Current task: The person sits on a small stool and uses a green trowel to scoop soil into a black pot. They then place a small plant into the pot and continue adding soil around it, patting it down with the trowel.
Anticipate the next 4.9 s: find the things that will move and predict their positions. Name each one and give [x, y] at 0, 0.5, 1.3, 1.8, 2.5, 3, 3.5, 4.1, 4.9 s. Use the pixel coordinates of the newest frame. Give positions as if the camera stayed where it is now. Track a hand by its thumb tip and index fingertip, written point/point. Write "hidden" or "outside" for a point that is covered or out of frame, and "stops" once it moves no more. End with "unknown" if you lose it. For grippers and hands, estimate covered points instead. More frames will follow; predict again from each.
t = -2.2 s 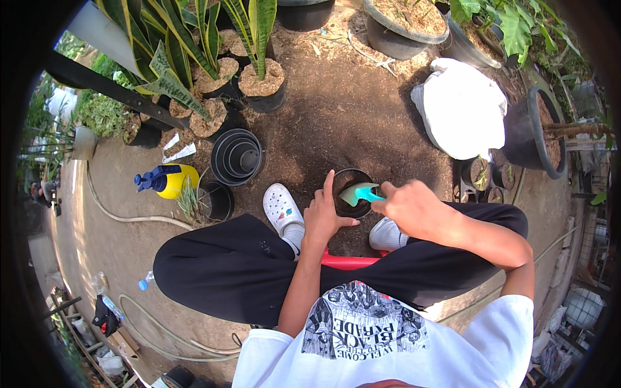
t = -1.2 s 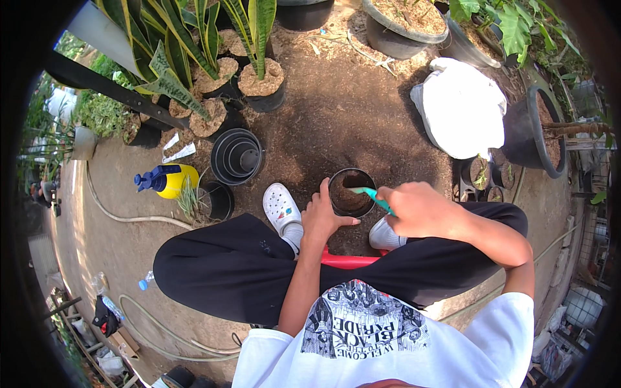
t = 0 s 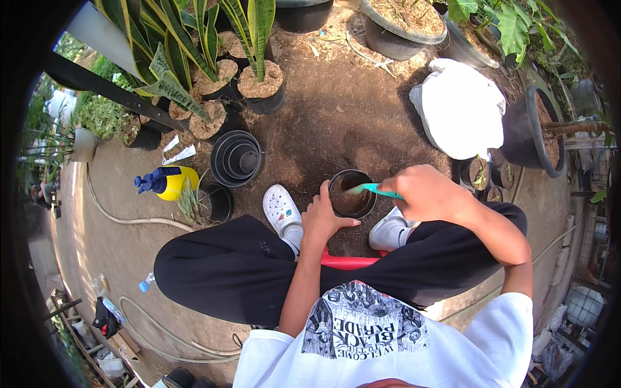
right hand: [403, 202]/[386, 191] [403, 211]/[384, 203] [399, 207]/[381, 191] [396, 206]/[380, 196] [402, 195]/[388, 184] [396, 206]/[380, 195] [388, 212]/[381, 199] [384, 209]/[385, 200] [394, 208]/[382, 198]

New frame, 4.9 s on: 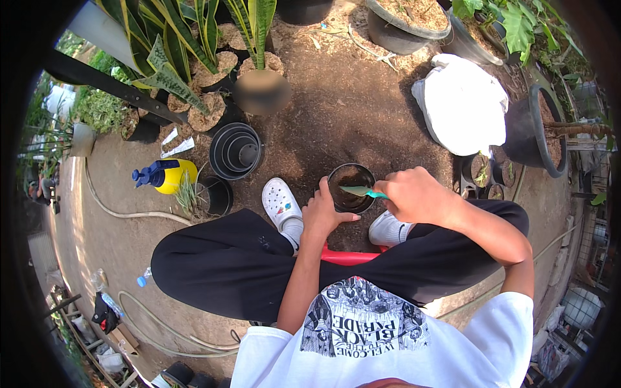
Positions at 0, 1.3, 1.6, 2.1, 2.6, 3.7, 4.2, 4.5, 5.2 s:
green hand trowel: [364, 192] [364, 187] [363, 201] [366, 195] [358, 209] [358, 196] [354, 215] [354, 215] [368, 197]
right hand: [395, 203]/[383, 192] [399, 200]/[385, 189] [396, 218]/[383, 206] [397, 210]/[399, 205] [384, 226]/[383, 219] [379, 207]/[376, 200] [373, 242]/[369, 224] [375, 244]/[377, 232] [397, 207]/[392, 199]

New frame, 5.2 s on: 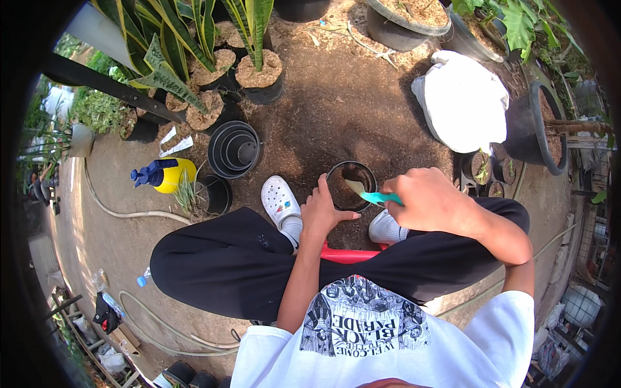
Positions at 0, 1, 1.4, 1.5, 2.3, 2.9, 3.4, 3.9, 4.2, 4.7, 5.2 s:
green hand trowel: [368, 195] [353, 199] [367, 189] [362, 190] [362, 190] [367, 187] [369, 185] [377, 155] [393, 135] [388, 169] [370, 152]
right hand: [397, 205]/[392, 197] [369, 214]/[367, 203] [398, 201]/[383, 187] [398, 203]/[381, 188] [401, 205]/[381, 194] [396, 197]/[388, 193] [398, 196]/[395, 193] [411, 141]/[400, 135] [431, 150]/[419, 143] [409, 184]/[403, 176] [374, 162]/[373, 156]

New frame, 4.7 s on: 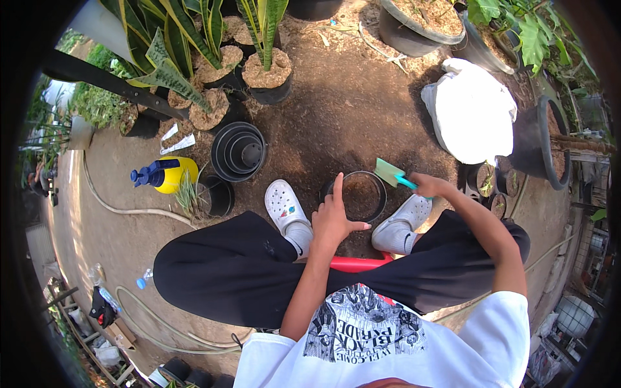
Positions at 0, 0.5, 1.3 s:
green hand trowel: [394, 176] [377, 158] [393, 119]
right hand: [415, 193]/[409, 184] [381, 168]/[380, 162] [409, 140]/[408, 133]

